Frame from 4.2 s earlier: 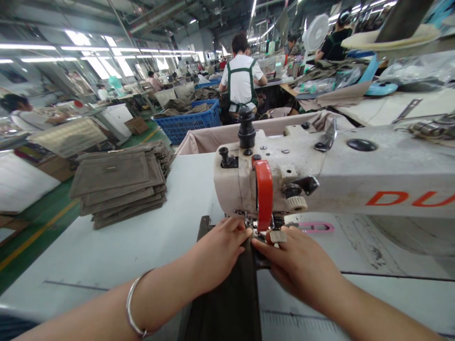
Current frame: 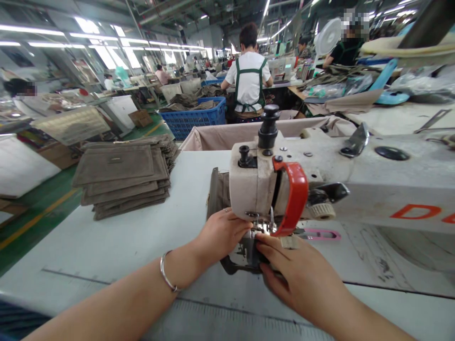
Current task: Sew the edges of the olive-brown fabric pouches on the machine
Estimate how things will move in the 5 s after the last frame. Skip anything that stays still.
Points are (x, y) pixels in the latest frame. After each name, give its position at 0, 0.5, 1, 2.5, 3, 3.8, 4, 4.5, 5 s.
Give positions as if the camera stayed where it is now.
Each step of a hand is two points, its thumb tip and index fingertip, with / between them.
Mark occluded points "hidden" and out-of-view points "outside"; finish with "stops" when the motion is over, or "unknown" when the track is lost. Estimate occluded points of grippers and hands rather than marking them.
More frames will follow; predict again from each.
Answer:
olive-brown fabric pouch: (226, 207) (225, 204) (222, 203) (218, 233) (218, 227) (219, 225) (219, 225) (219, 220) (220, 213)
left hand: (249, 228)/(255, 228) (250, 225)/(253, 226) (245, 236)/(249, 227) (253, 261)/(259, 246) (245, 254)/(256, 250) (252, 253)/(260, 251) (253, 251)/(260, 250) (254, 246)/(261, 248) (250, 234)/(258, 236)
right hand: (268, 262)/(257, 249) (268, 261)/(258, 251) (269, 263)/(258, 253) (275, 260)/(256, 242) (288, 243)/(283, 242) (272, 256)/(266, 257) (269, 257)/(270, 265) (269, 252)/(259, 248) (270, 243)/(259, 239)

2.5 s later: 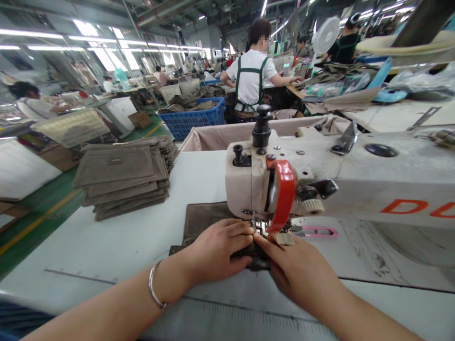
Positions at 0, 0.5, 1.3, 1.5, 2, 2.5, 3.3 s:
olive-brown fabric pouch: (217, 232) (217, 226) (218, 224) (218, 224) (217, 219) (219, 212) (216, 212)
left hand: (251, 258)/(258, 244) (243, 251)/(254, 247) (250, 251)/(258, 248) (251, 249)/(258, 248) (252, 243)/(259, 246) (248, 232)/(256, 234) (245, 230)/(254, 234)
right hand: (273, 258)/(254, 240) (285, 240)/(281, 240) (270, 253)/(264, 255) (267, 254)/(268, 262) (267, 249)/(257, 246) (268, 240)/(258, 237) (268, 240)/(255, 236)

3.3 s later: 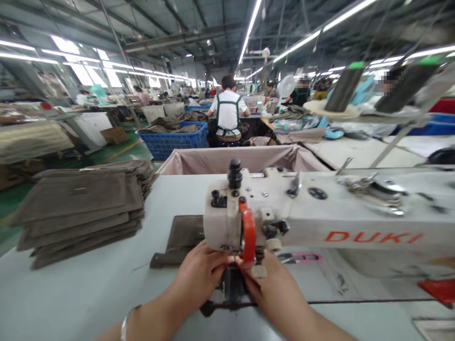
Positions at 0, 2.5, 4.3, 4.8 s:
olive-brown fabric pouch: (196, 242) (92, 197) stops
olive-brown fabric pouch: hidden (152, 323) outside (167, 299)
left hand: (225, 260)/(234, 265) (145, 307)/(155, 287) outside (207, 258)/(212, 241)
right hand: (248, 270)/(235, 266) (220, 340)/(207, 319) outside (210, 308)/(202, 307)

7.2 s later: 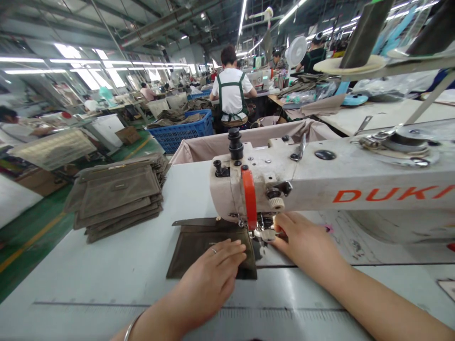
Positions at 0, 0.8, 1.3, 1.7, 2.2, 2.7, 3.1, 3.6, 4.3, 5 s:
olive-brown fabric pouch: (213, 250) (212, 246) (213, 232) (213, 232) (213, 232) (212, 231) (211, 227) (213, 214) (230, 296) (223, 285)
left hand: (235, 273)/(251, 259) (238, 262)/(252, 253) (243, 264)/(253, 258) (242, 257)/(252, 253) (245, 260)/(252, 258) (242, 257)/(251, 259) (243, 257)/(250, 257) (241, 233)/(247, 234) (244, 255)/(251, 242) (210, 252)/(199, 243)
right hand: (276, 234)/(280, 232) (260, 289)/(250, 286) (266, 276)/(251, 273) (268, 273)/(253, 270) (267, 275)/(252, 270) (269, 270)/(251, 264) (267, 267)/(250, 258) (261, 257)/(250, 242) (265, 258)/(249, 245) (260, 258)/(250, 243)

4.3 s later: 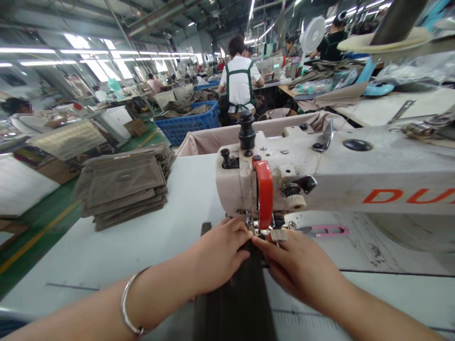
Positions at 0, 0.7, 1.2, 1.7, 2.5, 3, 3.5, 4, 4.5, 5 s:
olive-brown fabric pouch: (233, 294) (226, 282) (227, 277) (226, 287) (224, 288) (227, 279) (226, 254) (226, 229) (224, 209) (220, 205)
left hand: (249, 253)/(257, 240) (214, 247)/(203, 238) (204, 248)/(220, 260) outside outside (259, 310)/(266, 279) (257, 312)/(262, 313) (249, 270)/(259, 267) (249, 237)/(254, 237) (246, 224)/(251, 225)
right hand: (271, 256)/(255, 242) (266, 256)/(256, 241) (255, 261)/(256, 262) outside outside unknown

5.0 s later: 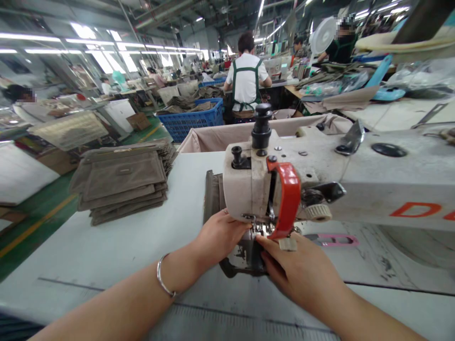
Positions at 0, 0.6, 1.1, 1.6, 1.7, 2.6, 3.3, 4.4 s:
olive-brown fabric pouch: (222, 206) (217, 204) (214, 264) (215, 265) (216, 258) (218, 214) (215, 224) (216, 215)
left hand: (247, 227)/(253, 228) (242, 244)/(246, 228) (247, 311)/(258, 278) (257, 301)/(267, 281) (254, 293)/(265, 273) (240, 248)/(252, 242) (253, 250)/(258, 251) (251, 231)/(254, 234)
right hand: (268, 253)/(257, 239) (270, 255)/(258, 244) (273, 282)/(258, 275) (278, 272)/(257, 265) (277, 270)/(257, 262) (283, 245)/(276, 247) (269, 256)/(259, 255) (269, 241)/(259, 239)

